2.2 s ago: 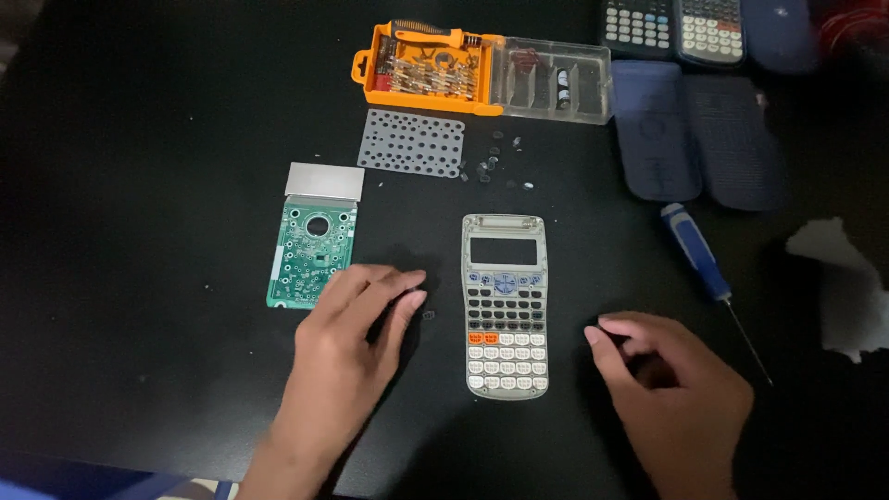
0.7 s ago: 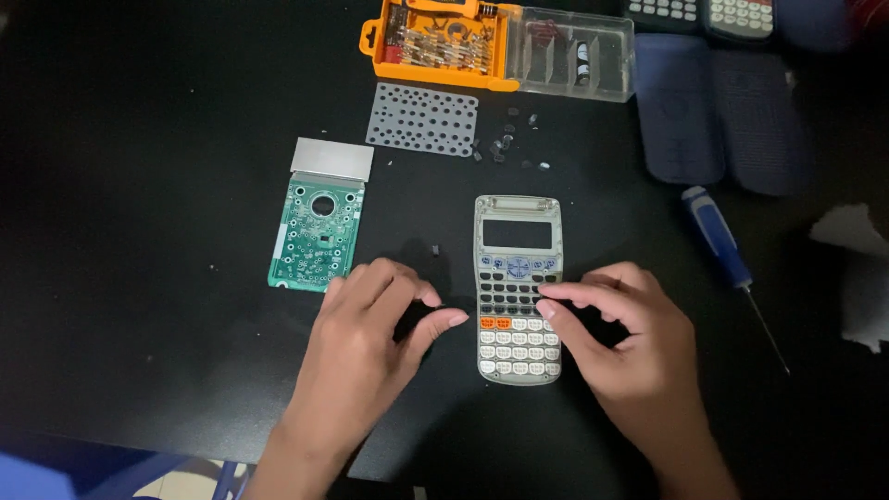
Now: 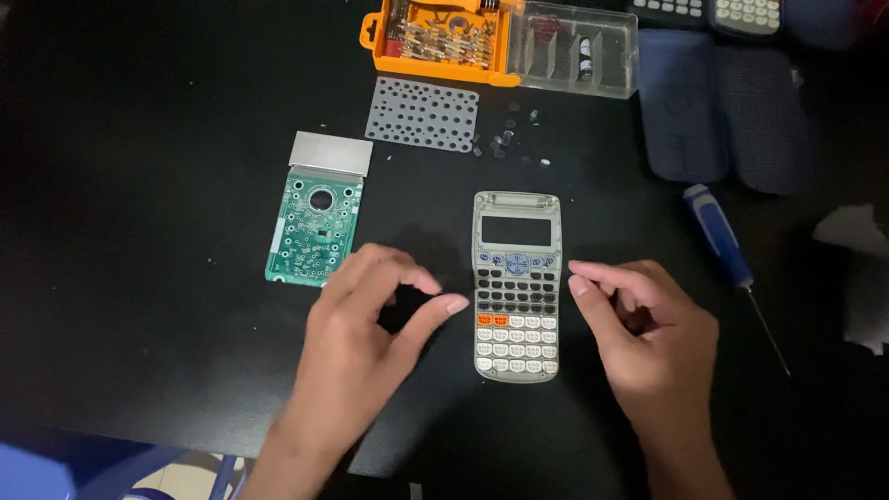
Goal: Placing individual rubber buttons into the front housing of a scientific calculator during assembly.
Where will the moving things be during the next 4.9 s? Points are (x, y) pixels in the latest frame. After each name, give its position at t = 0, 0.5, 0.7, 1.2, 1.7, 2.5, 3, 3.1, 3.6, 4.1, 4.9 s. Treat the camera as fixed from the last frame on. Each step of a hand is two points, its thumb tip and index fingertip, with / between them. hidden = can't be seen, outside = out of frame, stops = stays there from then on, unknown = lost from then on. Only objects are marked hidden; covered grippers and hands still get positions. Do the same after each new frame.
small black calculator button: hidden (510, 282) (507, 284) (537, 295) (554, 302) (544, 298) (538, 296) hidden hidden hidden hidden
left hand: (463, 309)/(437, 295) (518, 293)/(493, 281) (510, 296)/(487, 280) (541, 306)/(527, 286) (555, 320)/(539, 301) (533, 299)/(534, 299) (532, 303)/(538, 288) (530, 304)/(535, 284) (523, 290)/(523, 233) (525, 293)/(520, 230) (424, 242)/(410, 194)
right hand: (575, 285)/(569, 267) (543, 295)/(552, 282) (539, 293)/(551, 283) (569, 279)/(572, 277) (572, 300)/(578, 286) (609, 278)/(606, 273) (607, 279)/(605, 272) (608, 280)/(605, 272) (608, 278)/(606, 271) (607, 279)/(605, 272) (601, 290)/(597, 278)

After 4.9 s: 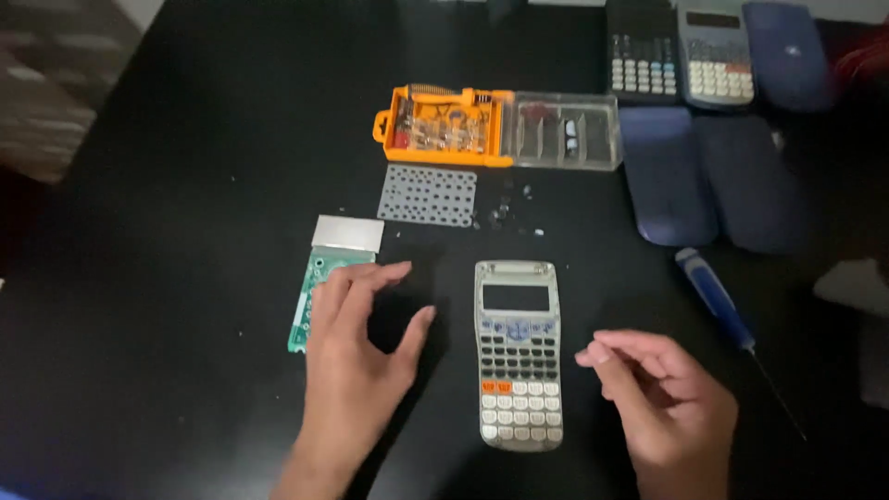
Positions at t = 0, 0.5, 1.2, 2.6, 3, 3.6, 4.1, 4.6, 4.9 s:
left hand: (429, 311)/(415, 270) (438, 323)/(441, 293) (462, 249)/(470, 243) (495, 232)/(504, 228) (500, 224)/(502, 225) (494, 216)/(495, 210) (517, 221)/(506, 197) (514, 221)/(507, 207) (524, 222)/(506, 210)
right hand: (599, 351)/(596, 339) (592, 349)/(591, 338) (558, 237)/(558, 218) (567, 216)/(559, 207) (579, 218)/(567, 207) (578, 202)/(572, 185) (526, 184)/(517, 180) (519, 191)/(510, 181) (524, 184)/(522, 177)

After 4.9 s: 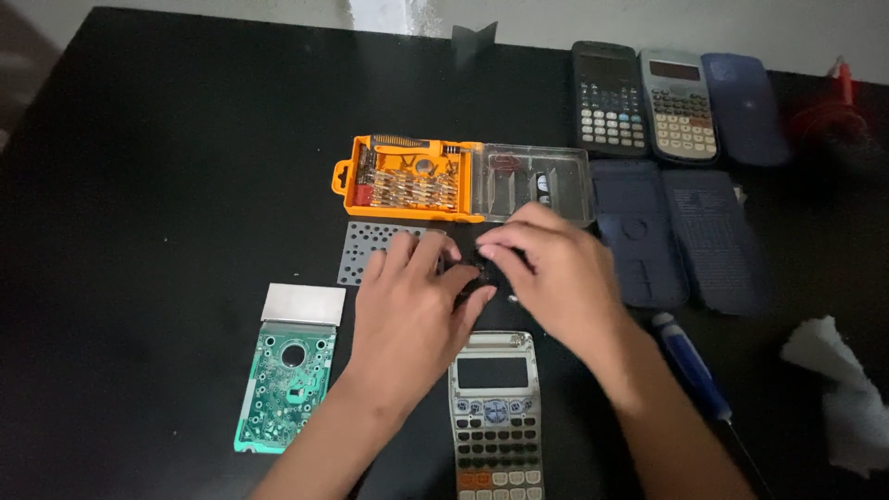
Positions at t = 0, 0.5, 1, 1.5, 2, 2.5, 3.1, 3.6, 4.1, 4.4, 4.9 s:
small black calculator button: (481, 249) (522, 261) (526, 257) (519, 250) (519, 250) hidden hidden hidden hidden hidden hidden
small black calculator button: hidden hidden hidden hidden hidden hidden (506, 245) (516, 265) (516, 259) stops
left hand: (490, 290)/(470, 275) (488, 287)/(482, 267) (489, 299)/(483, 272) (489, 307)/(483, 273) (485, 304)/(471, 270) (468, 299)/(444, 254) (457, 277)/(450, 251) (458, 282)/(454, 262) (457, 280)/(459, 279) (462, 287)/(468, 276) (437, 273)/(439, 246)
right hand: (489, 248)/(487, 239) (528, 267)/(527, 263) (531, 262)/(531, 267) (534, 266)/(530, 257) (522, 260)/(514, 240) (474, 267)/(474, 248) (513, 247)/(510, 246) (520, 273)/(517, 258) (505, 280)/(502, 259) (528, 264)/(523, 246) (539, 249)/(532, 234)

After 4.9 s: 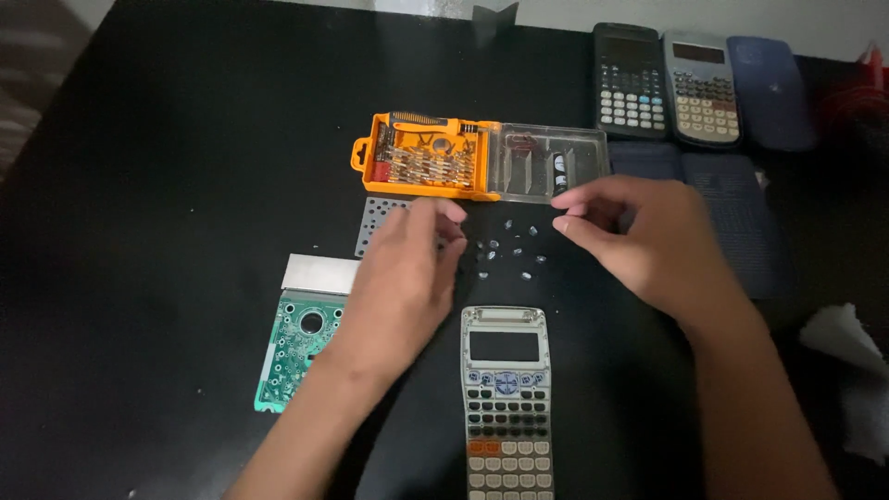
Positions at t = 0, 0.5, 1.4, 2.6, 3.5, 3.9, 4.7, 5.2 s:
small black calculator button: hidden hidden (567, 280) (554, 283) (526, 357) (523, 361) (529, 372) (520, 370)
left hand: (457, 248)/(460, 221) (426, 285)/(451, 247) (446, 284)/(446, 277) (489, 284)/(491, 278) (466, 347)/(481, 328) (461, 342)/(486, 325) (476, 357)/(485, 332) (472, 348)/(485, 317)
right hand: (559, 227)/(552, 212) (494, 254)/(479, 249) (570, 294)/(571, 274) (564, 291)/(556, 275) (526, 377)/(516, 341) (525, 376)/(512, 350) (527, 393)/(521, 362) (527, 379)/(512, 366)

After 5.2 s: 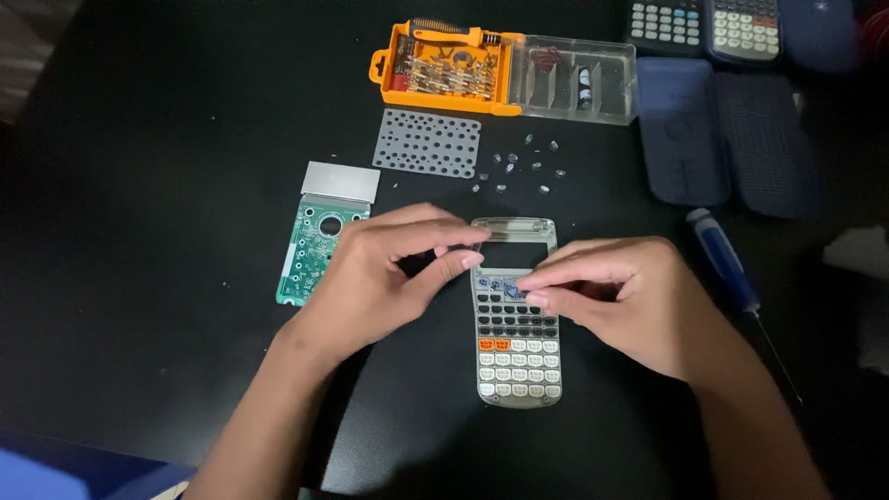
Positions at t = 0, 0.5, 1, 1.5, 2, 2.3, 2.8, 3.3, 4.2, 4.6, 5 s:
small black calculator button: (525, 293) (511, 311) (507, 319) (506, 308) (507, 309) (507, 307) (509, 306) (511, 307) (511, 316) (511, 307) (509, 304)
left hand: (477, 264)/(492, 234) (474, 269)/(501, 251) (476, 274)/(501, 258) (480, 285)/(505, 268) (481, 286)/(506, 272) (483, 285)/(507, 274) (483, 285)/(507, 272) (480, 284)/(504, 272) (478, 282)/(502, 268) (481, 288)/(504, 276) (494, 315)/(512, 298)
right hand: (532, 301)/(517, 289) (516, 318)/(506, 313) (513, 321)/(504, 318) (510, 314)/(508, 313) (509, 314)/(512, 316) (510, 312)/(512, 317) (524, 305)/(519, 313) (522, 308)/(519, 308) (526, 312)/(527, 326) (525, 309)/(522, 312) (520, 312)/(524, 310)

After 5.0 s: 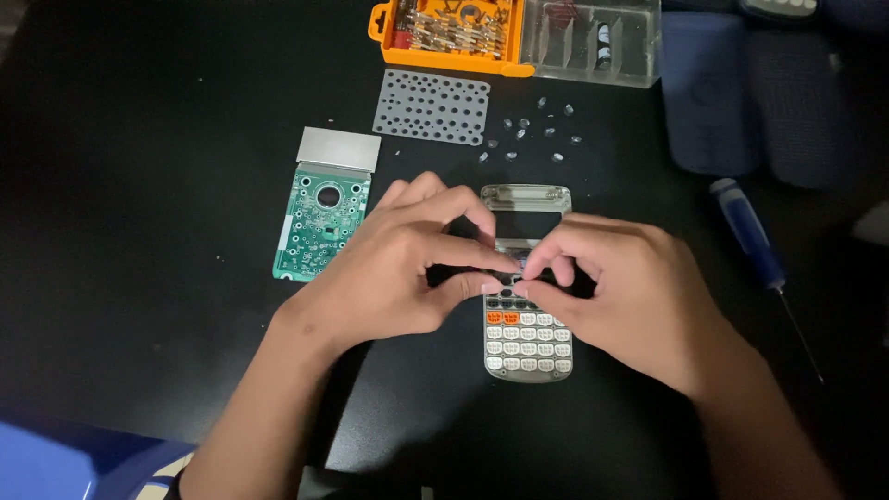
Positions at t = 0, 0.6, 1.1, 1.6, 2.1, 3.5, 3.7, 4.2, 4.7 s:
small black calculator button: (518, 279) (517, 277) (520, 257) (506, 282) (509, 292) hidden hidden hidden hidden
small black calculator button: hidden hidden hidden hidden hidden (592, 169) (576, 215) (503, 287) (495, 282)
left hand: (503, 290)/(523, 272) (515, 288)/(543, 267) (520, 269)/(522, 251) (503, 294)/(508, 281) (504, 309)/(515, 289) (483, 205)/(478, 193) (486, 211)/(480, 193) (483, 201)/(477, 183) (483, 195)/(476, 178)
right hand: (530, 287)/(534, 286) (523, 286)/(525, 246) (529, 265)/(532, 234) (552, 233)/(550, 219) (567, 214)/(582, 198) (598, 178)/(616, 153) (580, 235)/(596, 194) (507, 293)/(498, 279) (504, 294)/(493, 275)

